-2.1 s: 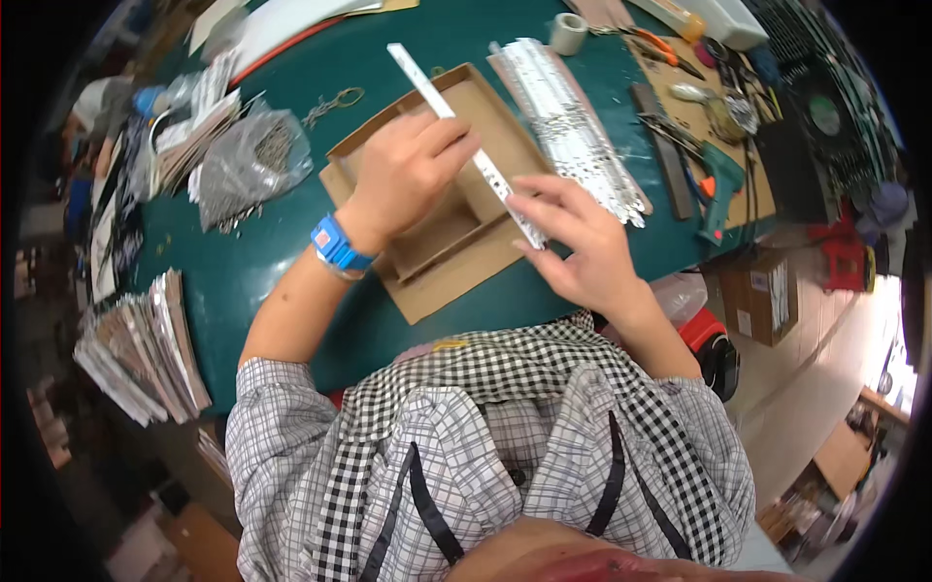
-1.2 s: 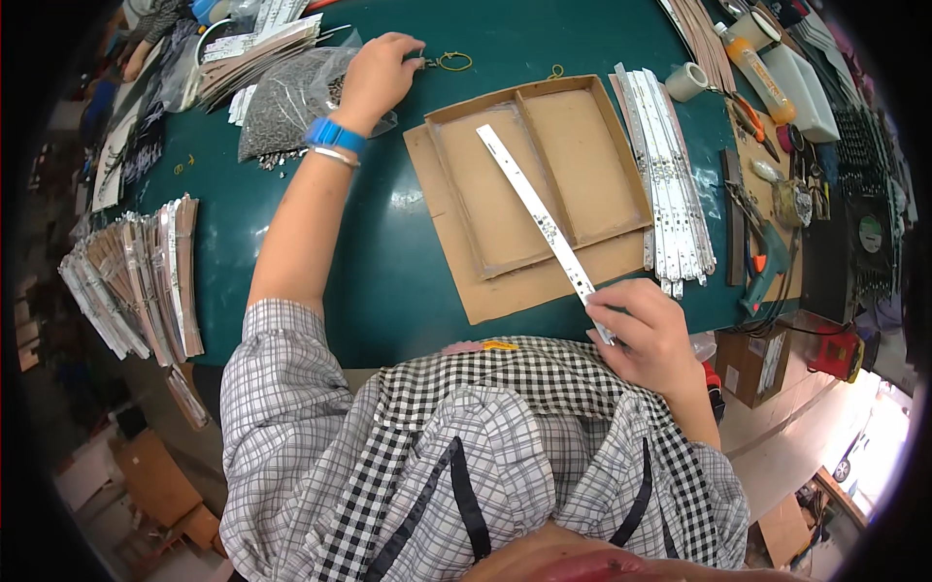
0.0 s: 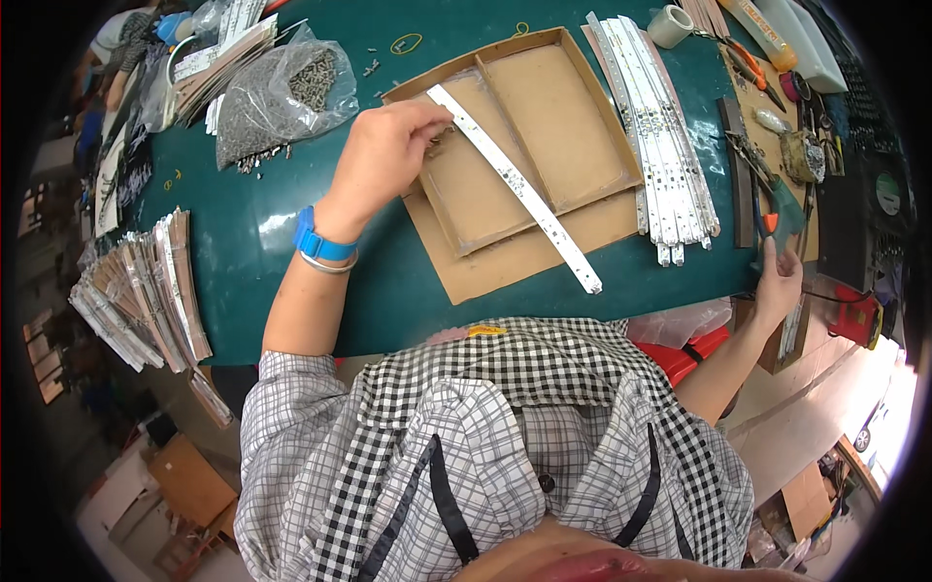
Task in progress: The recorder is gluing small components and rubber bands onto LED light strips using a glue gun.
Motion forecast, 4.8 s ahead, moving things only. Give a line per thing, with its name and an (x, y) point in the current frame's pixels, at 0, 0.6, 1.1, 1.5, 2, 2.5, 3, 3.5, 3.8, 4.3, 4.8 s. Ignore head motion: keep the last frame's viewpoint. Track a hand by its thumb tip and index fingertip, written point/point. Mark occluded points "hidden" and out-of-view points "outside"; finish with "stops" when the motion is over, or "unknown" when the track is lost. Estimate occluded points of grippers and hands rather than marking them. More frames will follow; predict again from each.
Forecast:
green soldering gun with orange trigger: (785, 208) (841, 240) (853, 227) (672, 134) (589, 144) (621, 149) (663, 185) (670, 198) (687, 205) (665, 222) (656, 217)
left hand: (430, 123)/(443, 114) (446, 135)/(446, 125) (465, 151)/(473, 126) (497, 199)/(499, 188) (530, 228)/(526, 214) (498, 216)/(499, 201) (484, 174)/(490, 167) stops
right hand: (770, 238)/(785, 249) (820, 278)/(816, 249) (789, 259)/(824, 206) (596, 211)/(610, 166) (547, 213)/(564, 178) (570, 211)/(585, 190) (609, 248)/(630, 189) (618, 262)/(639, 195) (646, 267)/(660, 200) (634, 289)/(644, 238) (628, 280)/(635, 237)

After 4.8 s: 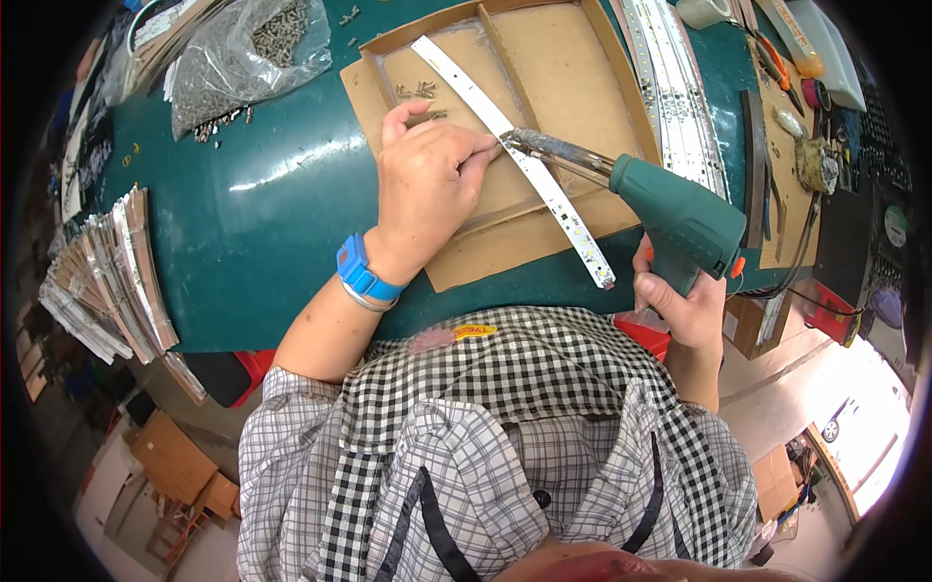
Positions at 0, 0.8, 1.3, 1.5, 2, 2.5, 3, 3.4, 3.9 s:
green soldering gun with orange trigger: (674, 212) (700, 209) (700, 204) (688, 208) (675, 215) (802, 247) (821, 247) (770, 243) (835, 247)
left hand: (484, 146)/(487, 144) (484, 143)/(489, 145) (488, 145)/(489, 141) (487, 146)/(488, 142) (488, 145)/(489, 141) (490, 143)/(492, 140) (484, 152)/(482, 134) (488, 164)/(480, 145) (566, 244)/(592, 226)
right hand: (637, 279)/(647, 231) (657, 275)/(674, 210) (655, 279)/(675, 204) (646, 279)/(660, 217) (638, 280)/(651, 229) (737, 307)/(754, 214) (755, 301)/(772, 216) (710, 291)/(735, 216) (764, 266)/(804, 218)

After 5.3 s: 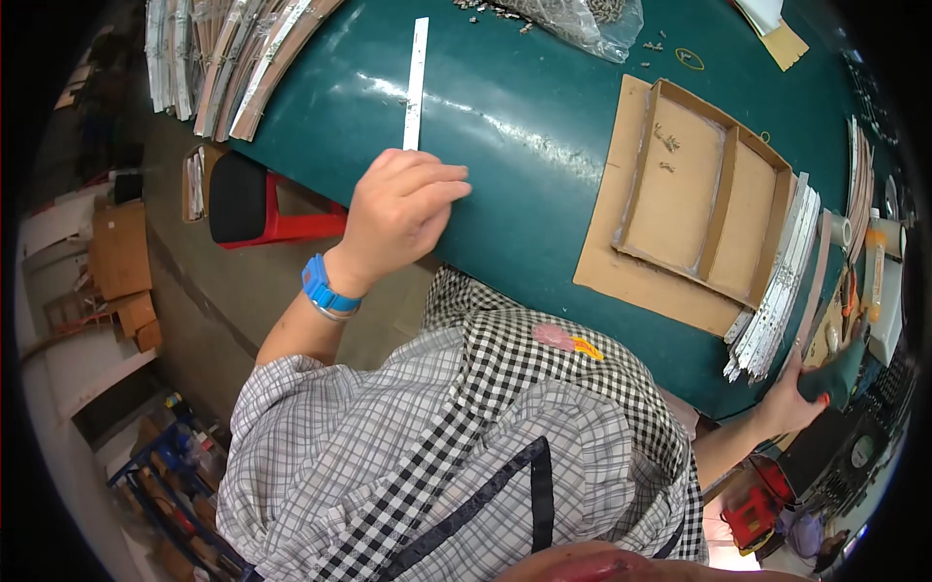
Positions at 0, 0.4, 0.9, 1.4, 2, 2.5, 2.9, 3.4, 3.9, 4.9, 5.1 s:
white LED strip: (411, 143) (433, 109) stops
white LED strip: (815, 291) (753, 251) (717, 229) (703, 239) (686, 235) (699, 241) stops
green soldering gun with orange trigger: (837, 372) (805, 398) (728, 363) (776, 342) (732, 314) (751, 322) (761, 273) (784, 279) (793, 295) (796, 304) (795, 304)
left hand: (443, 192)/(461, 188) (526, 138)/(533, 129) (668, 166)/(672, 157) (663, 152)/(660, 148) (676, 172)/(684, 167) (685, 214)/(693, 207) (703, 277)/(708, 264) (693, 277)/(710, 282) (701, 287)/(707, 277) (674, 136)/(675, 133) (685, 132)/(688, 129)
right hand: (804, 351)/(821, 362) (746, 366)/(788, 364) (691, 354)/(744, 335) (707, 332)/(738, 324) (676, 323)/(715, 302) (700, 322)/(729, 307) (710, 285)/(731, 268) (718, 288)/(749, 263) (711, 295)/(759, 264) (728, 306)/(767, 279) (729, 307)/(769, 281)

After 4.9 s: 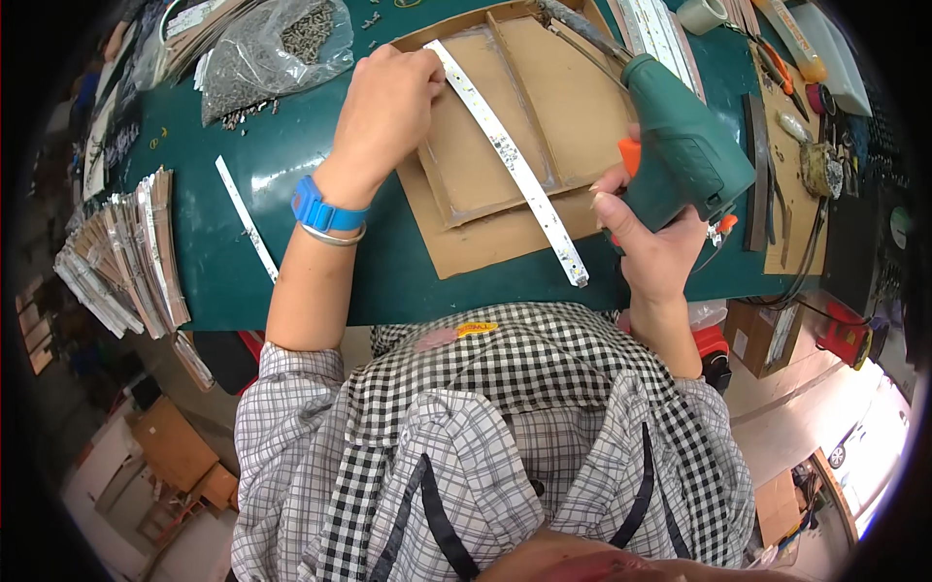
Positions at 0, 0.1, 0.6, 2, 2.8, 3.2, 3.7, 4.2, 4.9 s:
green soldering gun with orange trigger: (681, 134) (681, 135) (664, 125) (627, 115) (627, 118) (622, 117) (641, 121) (571, 115) (590, 120)
left hand: (437, 81)/(437, 77) (435, 72)/(437, 65) (450, 125)/(448, 113) (509, 210)/(508, 193) (509, 195)/(513, 173) (517, 199)/(522, 175) (516, 202)/(520, 182) (476, 185)/(480, 172) (501, 193)/(500, 173)
right hand: (590, 201)/(629, 133) (592, 200)/(632, 134) (581, 195)/(608, 127) (540, 194)/(561, 153) (539, 197)/(559, 164) (538, 197)/(559, 150) (541, 209)/(579, 120) (509, 195)/(524, 157) (525, 187)/(536, 151)

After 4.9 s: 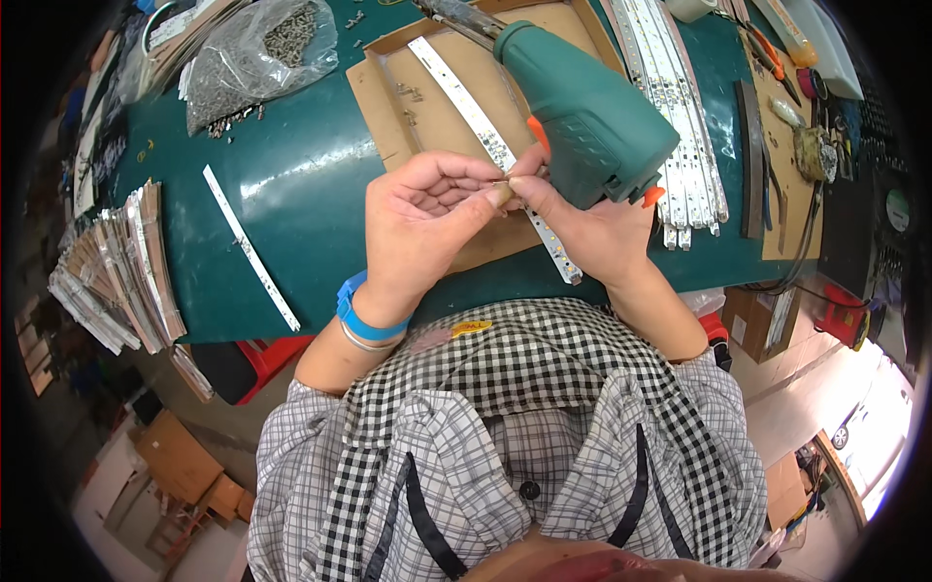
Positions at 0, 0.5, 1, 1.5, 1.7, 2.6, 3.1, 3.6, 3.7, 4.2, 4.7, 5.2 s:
green soldering gun with orange trigger: (582, 111) (636, 131) (640, 129) (607, 111) (590, 113) (617, 133) (586, 144) (667, 155) (675, 172) (660, 182) (661, 181) (723, 170)
left hand: (494, 190)/(492, 169) (470, 141)/(471, 131) (470, 144)/(474, 131) (519, 191)/(520, 170) (512, 195)/(513, 177) (469, 143)/(470, 136) (468, 147)/(471, 142) stops
right hand: (518, 182)/(528, 145) (571, 186)/(578, 176) (570, 194)/(592, 131) (540, 177)/(548, 165) (532, 175)/(540, 167) (559, 187)/(566, 169) (537, 203)/(551, 166) (623, 228)/(627, 163) (638, 245)/(644, 174) (627, 253)/(633, 206) (624, 253)/(633, 201) (680, 246)/(685, 174)

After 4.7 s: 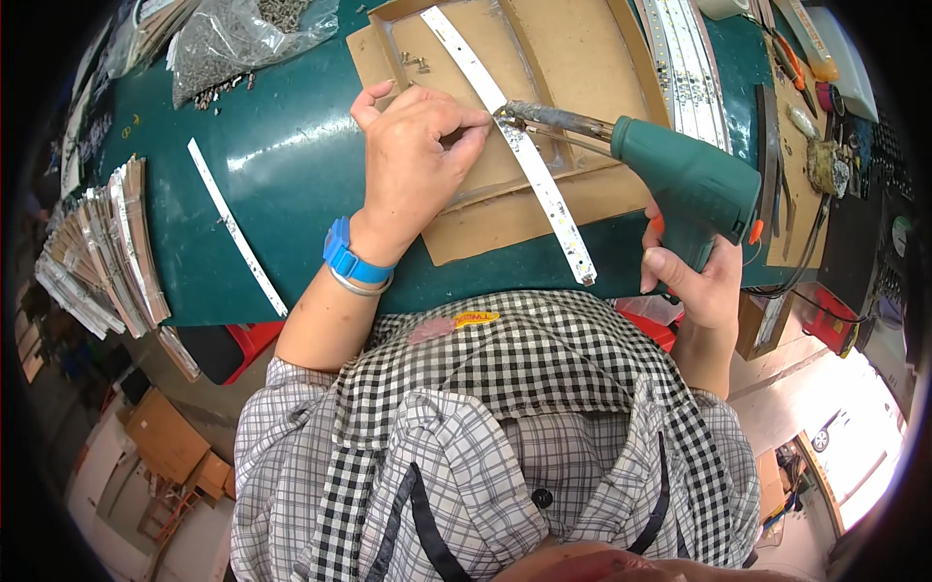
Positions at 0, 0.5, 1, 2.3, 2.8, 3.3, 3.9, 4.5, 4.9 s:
white LED strip: (520, 140) (520, 140) (520, 140) (277, 217) (259, 193) stops
white LED strip: hidden hidden hidden (581, 121) (548, 126) (554, 130) (548, 132) stops
green soldering gun with orange trigger: (687, 180) (753, 177) (853, 241) (735, 163) (675, 162) (686, 164) (665, 164) (649, 170) (649, 167)
left hand: (480, 125)/(482, 126) (480, 125)/(483, 125) (475, 124)/(479, 125) (325, 284)/(338, 266) (325, 243)/(338, 228) (530, 151)/(532, 135) (510, 126)/(505, 110) (507, 109)/(511, 100) (507, 108)/(509, 101)
right hand: (643, 251)/(655, 198) (707, 253)/(711, 175) (775, 240)/(811, 199) (643, 232)/(686, 169) (596, 216)/(622, 171) (605, 209)/(624, 199) (592, 212)/(610, 205) (586, 216)/(599, 212) (587, 216)/(599, 215)

